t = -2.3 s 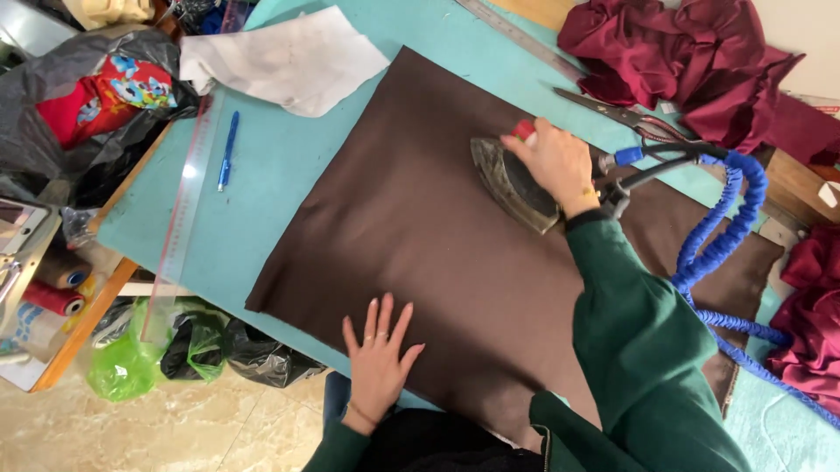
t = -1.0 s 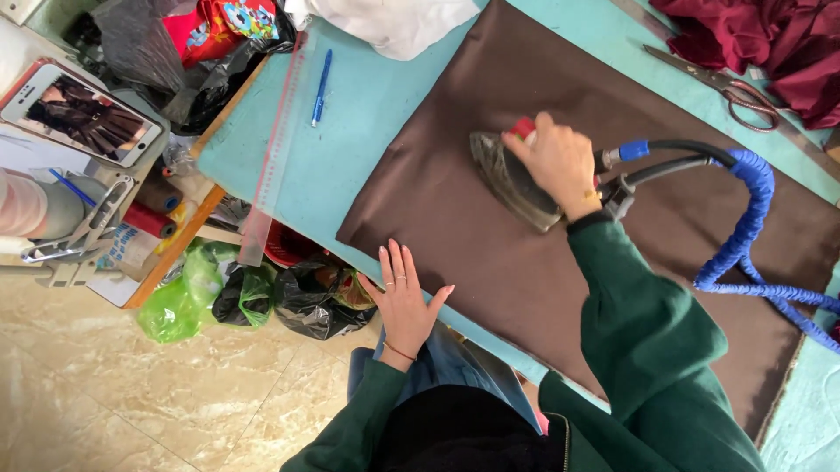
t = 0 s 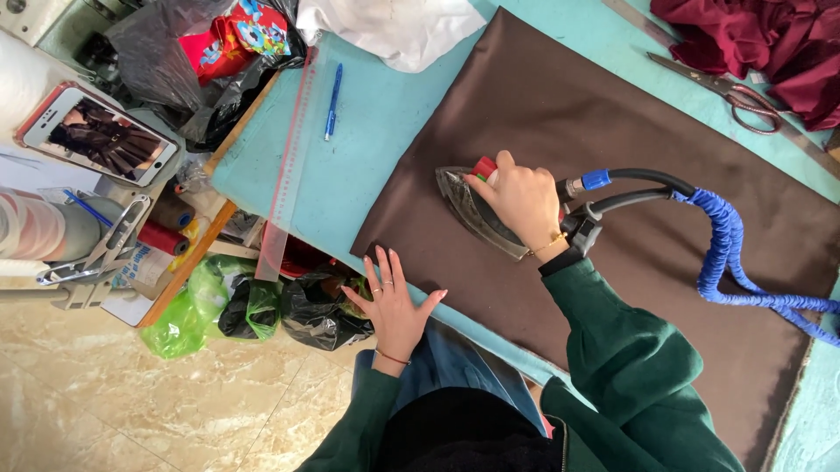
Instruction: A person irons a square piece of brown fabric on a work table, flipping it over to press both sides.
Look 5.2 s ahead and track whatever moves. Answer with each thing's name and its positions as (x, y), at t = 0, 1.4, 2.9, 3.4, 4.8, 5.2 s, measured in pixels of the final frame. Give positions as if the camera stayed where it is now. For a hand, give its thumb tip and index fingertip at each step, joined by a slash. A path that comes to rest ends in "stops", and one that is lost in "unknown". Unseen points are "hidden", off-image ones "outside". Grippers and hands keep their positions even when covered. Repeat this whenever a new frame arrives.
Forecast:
steam iron with blue hose: (493, 207) (542, 131) (583, 129) (584, 99) (628, 124) (621, 190)
left hand: (445, 289)/(393, 249) (448, 289)/(390, 246) (465, 278)/(423, 236) (467, 276)/(427, 233) (517, 315)/(520, 296) (533, 317)/(542, 290)
right hand: (466, 183)/(503, 177) (524, 84)/(562, 96) (569, 82)/(602, 92) (571, 47)/(600, 65) (621, 77)/(653, 91) (602, 159)/(642, 157)

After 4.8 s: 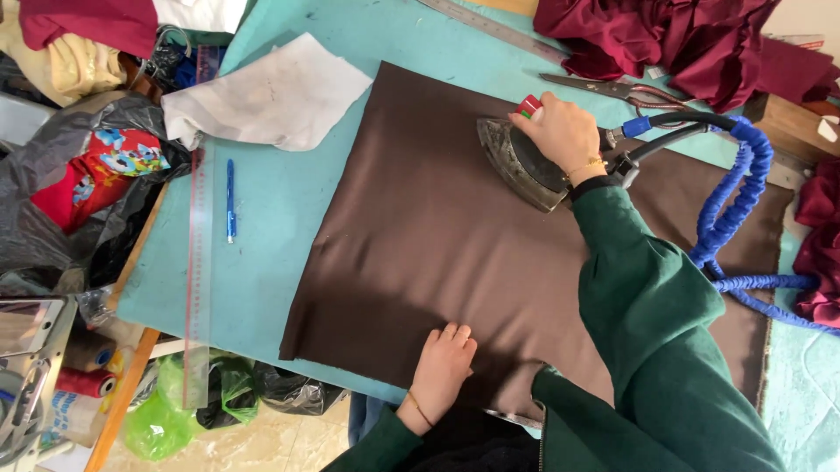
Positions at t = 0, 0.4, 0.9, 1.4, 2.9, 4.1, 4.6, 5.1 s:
steam iron with blue hose: (532, 160) (536, 233) (569, 273) (568, 166) (568, 162) (530, 154) (513, 149) (546, 171)
left hand: (470, 374)/(467, 356) (484, 375)/(486, 347) (491, 366)/(491, 339) (521, 350)/(522, 317) (528, 360)/(543, 328) (531, 349)/(532, 344) (521, 304)/(515, 270) (446, 284)/(419, 246)
right hand: (511, 117)/(546, 123) (510, 205)/(548, 196) (547, 250)/(586, 250) (549, 122)/(585, 130) (544, 124)/(581, 119) (503, 115)/(540, 118) (485, 109)/(521, 111) (519, 135)/(554, 134)

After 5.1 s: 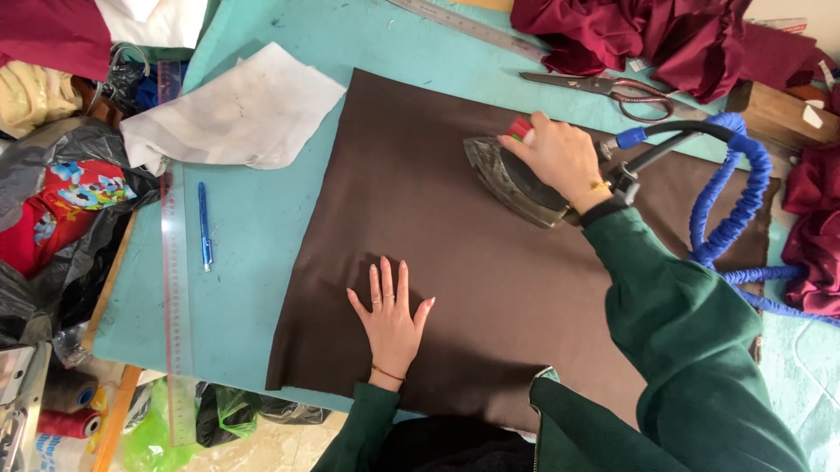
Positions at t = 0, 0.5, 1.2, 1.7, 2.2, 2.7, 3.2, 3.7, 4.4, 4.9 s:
steam iron with blue hose: (529, 178) (570, 267) (606, 197) (604, 251) (621, 417) (582, 431) (519, 416) (593, 439) outside (759, 425)
left hand: (433, 300)/(403, 263) (433, 300)/(400, 264) (416, 301)/(385, 270) (414, 378)/(388, 344) (420, 387)/(408, 355) (399, 392)/(378, 362) (385, 392)/(366, 366) (469, 406)/(459, 378) (563, 439)/(566, 410) (563, 435)/(563, 408)
right hand: (500, 144)/(536, 139) (544, 250)/(584, 244) (586, 165)/(625, 156) (579, 223)/(617, 215) (586, 418)/(627, 414) (532, 443)/(572, 425) (465, 439)/(499, 403) (539, 450)/(570, 428) outside/(726, 469) (720, 412)/(764, 406)

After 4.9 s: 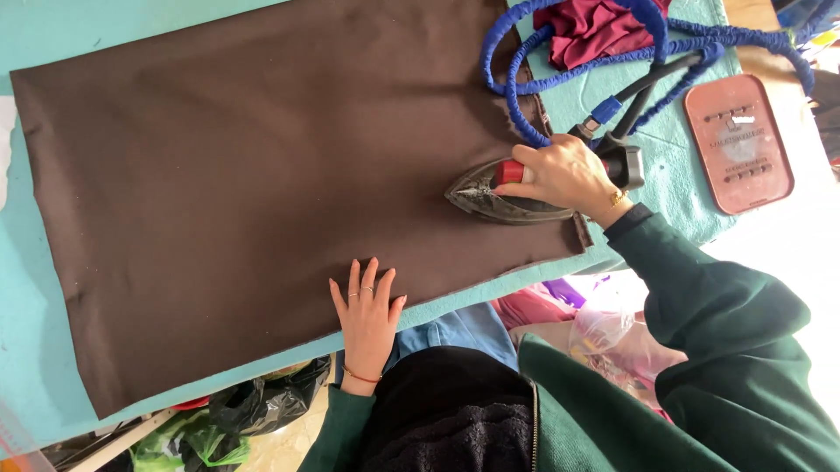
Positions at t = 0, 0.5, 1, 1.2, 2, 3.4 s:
steam iron with blue hose: (532, 187) (553, 227) (541, 242) (542, 241) (542, 242) (687, 189)
left hand: (405, 296)/(391, 273) (409, 292)/(397, 271) (415, 292)/(404, 271) (415, 292)/(405, 270) (373, 294)/(339, 275) (156, 365)/(119, 379)
right hand: (498, 197)/(530, 169) (524, 260)/(544, 224) (510, 277)/(533, 246) (514, 283)/(531, 246) (528, 267)/(531, 243) (700, 191)/(684, 166)

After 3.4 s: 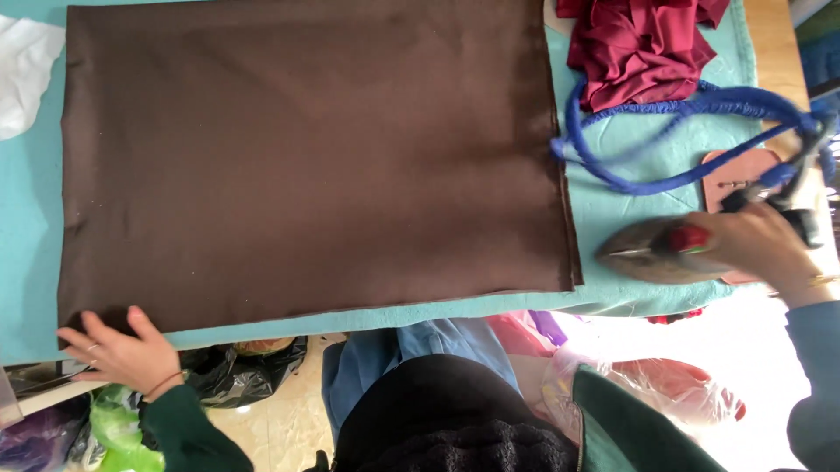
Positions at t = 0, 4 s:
brown fabric piece: (315, 155) (280, 49)
left hand: (127, 306)/(88, 312) outside

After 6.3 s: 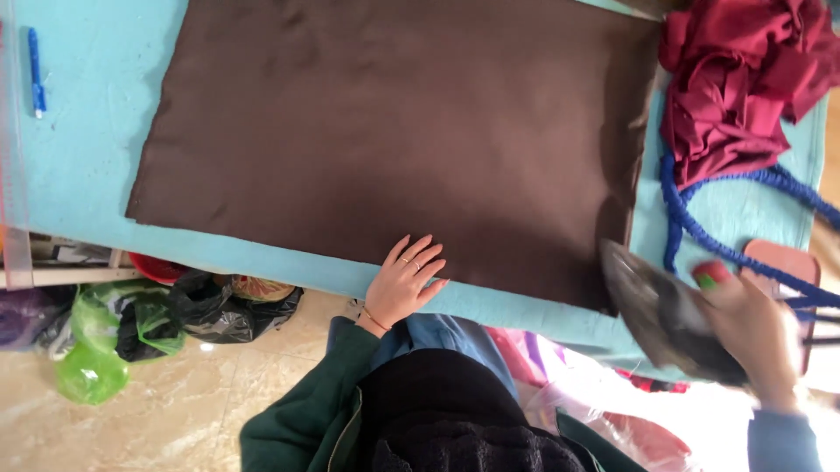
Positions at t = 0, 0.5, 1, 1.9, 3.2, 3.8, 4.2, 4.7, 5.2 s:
steam iron with blue hose: (682, 317) (495, 226) (493, 207) (500, 255) (566, 214) (558, 273) (512, 229) (470, 184) (479, 243)
left hand: (448, 280)/(444, 262) (441, 283)/(436, 271) (436, 287)/(433, 277) (434, 304)/(430, 302) (456, 295)/(450, 285) (443, 292)/(437, 283) (429, 294)/(430, 278) (427, 309)/(428, 295) (372, 266)/(369, 257)
right hand: (680, 295)/(718, 289) (474, 224)/(505, 199) (469, 202)/(510, 186) (470, 262)/(507, 240) (545, 203)/(594, 195) (532, 282)/(571, 265) (491, 216)/(535, 208) (445, 165)/(489, 158) (457, 227)/(502, 222)

